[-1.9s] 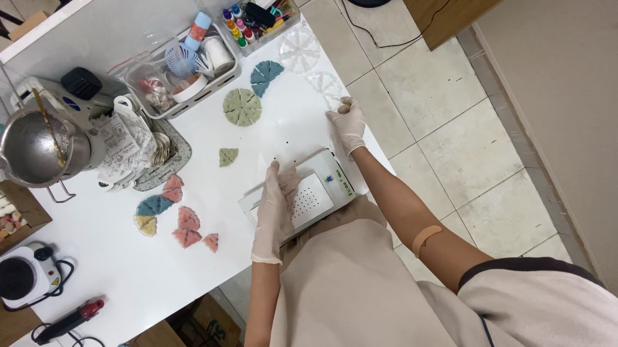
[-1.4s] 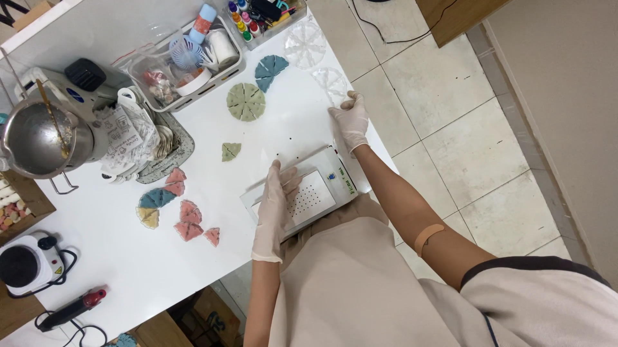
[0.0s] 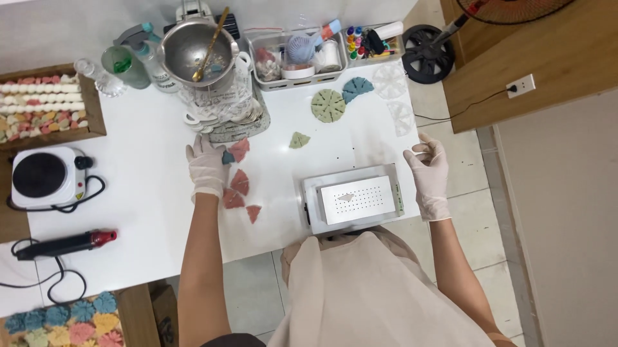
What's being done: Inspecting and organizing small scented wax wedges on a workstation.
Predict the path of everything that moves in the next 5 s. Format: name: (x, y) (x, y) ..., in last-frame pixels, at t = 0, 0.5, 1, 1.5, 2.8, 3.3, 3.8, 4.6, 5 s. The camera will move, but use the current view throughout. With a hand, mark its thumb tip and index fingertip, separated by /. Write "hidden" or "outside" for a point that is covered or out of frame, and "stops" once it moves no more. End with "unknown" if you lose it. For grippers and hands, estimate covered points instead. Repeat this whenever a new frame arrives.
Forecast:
blue wax wedge: (228, 157) (308, 160) (372, 142) (382, 139) (372, 134) (372, 134) (375, 135) (369, 142) (376, 137)
clear plastic wedge mold: (228, 157) (309, 160) (375, 142) (387, 139) (377, 134) (378, 134) (380, 135) (371, 148) (359, 143)
left hand: (229, 166)/(224, 150) (314, 164)/(301, 155) (354, 140)/(355, 123) (372, 147)/(358, 124) (357, 137)/(353, 118) (367, 136)/(359, 118) (364, 136)/(362, 121) (350, 133)/(360, 117) (326, 133)/(348, 122)
right hand: (406, 153)/(420, 135) (343, 170)/(341, 143) (378, 140)/(374, 127) (383, 143)/(380, 125) (374, 137)/(372, 116) (376, 136)/(371, 127) (378, 133)/(374, 125) (375, 145)/(379, 139) (379, 142)/(382, 135)

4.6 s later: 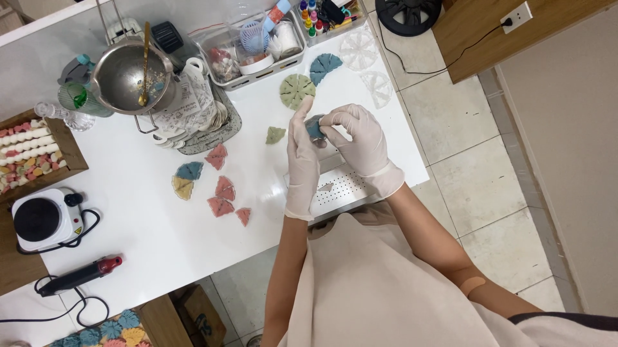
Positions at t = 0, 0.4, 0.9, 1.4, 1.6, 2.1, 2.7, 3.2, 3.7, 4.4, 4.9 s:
blue wax wedge: (315, 128) (319, 123) (341, 81) (331, 70) stops
clear plastic wedge mold: (315, 135) (306, 131) (287, 129) (285, 116) (286, 114) (287, 114) (288, 116) (288, 120) (339, 119) (356, 112) (353, 102)
left hand: (299, 121)/(309, 101) (277, 125)/(302, 107) (262, 127)/(281, 117) (260, 122)/(278, 115) (262, 120)/(278, 114) (265, 121)/(279, 116) (266, 119)/(281, 117) (265, 126)/(282, 120) (324, 123)/(324, 120) (345, 113)/(342, 109) (342, 118)/(338, 109)
right hand: (325, 130)/(326, 123) (330, 125)/(329, 118) (349, 78)/(350, 76) (333, 73)/(336, 66) (331, 80)/(338, 72) (328, 75)/(341, 69) (329, 75)/(339, 71) (331, 74)/(340, 74) (335, 140)/(334, 119) (354, 125)/(360, 115) (358, 123)/(365, 111)

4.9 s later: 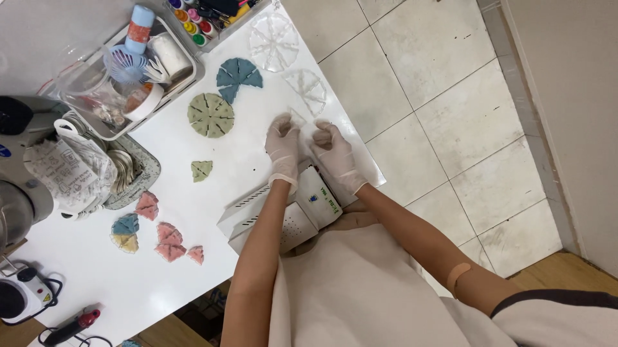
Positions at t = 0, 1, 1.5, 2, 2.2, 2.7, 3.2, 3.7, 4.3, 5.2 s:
blue wax wedge: (130, 222) (130, 222) (130, 222) (130, 222) (129, 220) (138, 203) (139, 216) (132, 231) (129, 242) (158, 233)
clear plastic wedge mold: (298, 120) (305, 110) (296, 129) stops
clear plastic wedge mold: (130, 222) (130, 222) (130, 222) (130, 222) (129, 220) (138, 203) (139, 216) (132, 231) (129, 242) (158, 233)
left hand: (296, 127)/(288, 115) (296, 118)/(298, 105) (290, 134)/(276, 115) (159, 242)/(126, 241) (136, 241)/(104, 226) (126, 224)/(122, 205) (130, 237)/(118, 220) (128, 250)/(102, 241) (130, 262)/(97, 259) (162, 261)/(120, 255)
right hand: (311, 144)/(318, 124) (329, 129)/(337, 106) (327, 134)/(337, 108) (350, 146)/(366, 123) (355, 159)/(374, 135) (328, 192)/(341, 164) (234, 223)/(226, 196) (219, 228)/(208, 202) (220, 231)/(211, 209) (241, 229)/(233, 207)

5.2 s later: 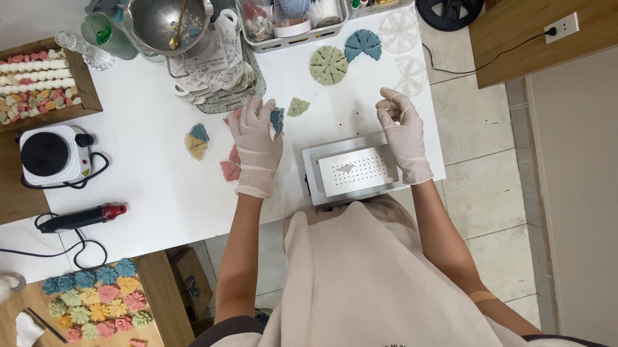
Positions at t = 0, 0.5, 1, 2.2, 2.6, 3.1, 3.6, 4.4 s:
blue wax wedge: (277, 120) (316, 115) (349, 100) (355, 92) (353, 93) (353, 96) (350, 92) (348, 111)
clear plastic wedge mold: (277, 120) (316, 115) (349, 100) (355, 92) (353, 93) (353, 98) (349, 98) (340, 116)
left hand: (281, 135)/(273, 103) (321, 131)/(312, 96) (348, 114)/(339, 82) (349, 89)/(352, 65) (350, 89)/(347, 73) (346, 88)/(351, 78) (346, 96)/(355, 76) (364, 123)/(360, 90)
right hand: (379, 112)/(383, 91) (360, 118)/(364, 93) (362, 109)/(359, 83) (367, 95)/(362, 73) (368, 90)/(360, 80) (367, 92)/(361, 85) (360, 104)/(363, 88) (361, 112)/(364, 106)

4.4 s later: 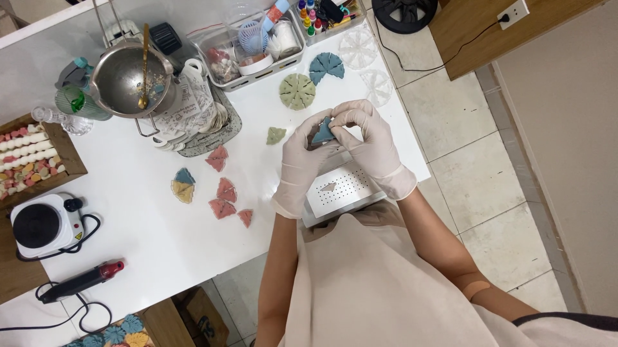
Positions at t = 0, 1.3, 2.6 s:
blue wax wedge: (323, 133) (322, 90) (327, 81)
clear plastic wedge mold: (317, 138) (299, 149) (308, 141)
left hand: (340, 143)/(330, 112) (314, 153)/(301, 135) (320, 145)/(309, 128)
right hand: (334, 133)/(335, 128) (328, 92)/(330, 91) (317, 82)/(335, 82)

